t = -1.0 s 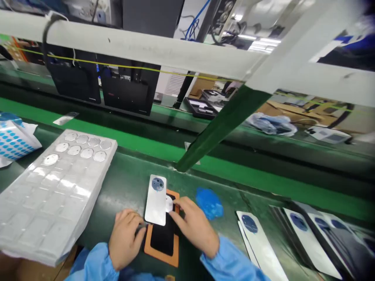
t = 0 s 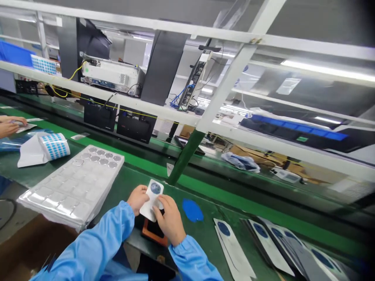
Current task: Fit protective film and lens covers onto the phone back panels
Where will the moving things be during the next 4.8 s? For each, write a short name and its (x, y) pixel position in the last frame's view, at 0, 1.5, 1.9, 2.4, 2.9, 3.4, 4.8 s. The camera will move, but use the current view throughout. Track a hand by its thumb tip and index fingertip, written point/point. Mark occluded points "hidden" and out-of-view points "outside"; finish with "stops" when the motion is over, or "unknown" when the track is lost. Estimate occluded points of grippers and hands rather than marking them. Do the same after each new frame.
phone back panel, white and grey: (152, 200) (162, 227) (166, 230) (160, 227) (183, 228) (167, 215) (156, 226)
round blue protective film: (155, 188) (167, 210) (176, 212) (194, 212) hidden hidden hidden
left hand: (152, 199)/(150, 190) (161, 225)/(159, 211) (161, 228)/(159, 210) (157, 220)/(155, 202) (178, 222)/(175, 206) (146, 206)/(149, 202) (155, 212)/(157, 213)
right hand: (156, 206)/(155, 197) (169, 219)/(167, 224) (191, 208)/(187, 210) (200, 213)/(196, 211) (167, 247)/(179, 210) (170, 214)/(164, 203) (152, 190)/(151, 185)

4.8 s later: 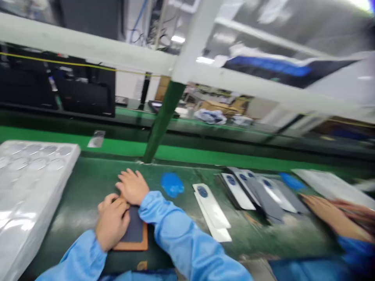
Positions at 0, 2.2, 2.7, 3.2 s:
round white-backed lens cover: outside outside outside (5, 164)
left hand: (128, 209)/(132, 207) outside outside (8, 158)/(7, 160)
right hand: (121, 183)/(120, 176) (99, 194)/(89, 191) (146, 195)/(146, 189) (146, 195)/(145, 191)

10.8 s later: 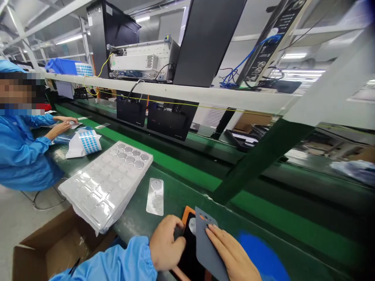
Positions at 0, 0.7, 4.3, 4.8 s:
left hand: (182, 245)/(186, 230) (176, 240)/(179, 232) (141, 161)/(134, 162) (150, 155)/(143, 160)

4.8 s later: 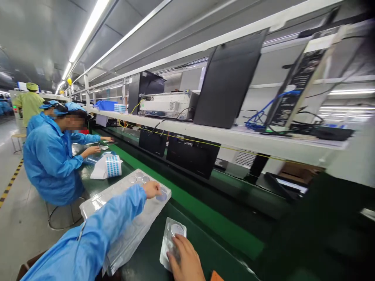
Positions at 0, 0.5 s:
round white-backed lens cover: (161, 194) outside
left hand: (168, 190)/(161, 194) outside
right hand: (173, 255)/(169, 237) outside

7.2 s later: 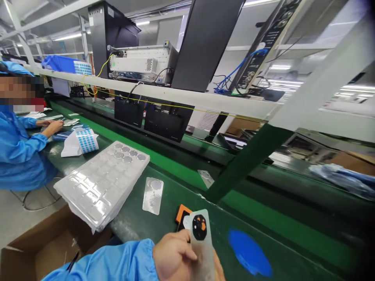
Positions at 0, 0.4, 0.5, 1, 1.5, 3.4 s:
phone back panel, white and grey: (201, 246) (205, 246) (203, 245) (193, 242) (193, 242) hidden
left hand: (193, 256)/(199, 239) (193, 245)/(196, 231) (175, 227)/(178, 220) (172, 227)/(174, 222) (172, 224)/(176, 220) unknown

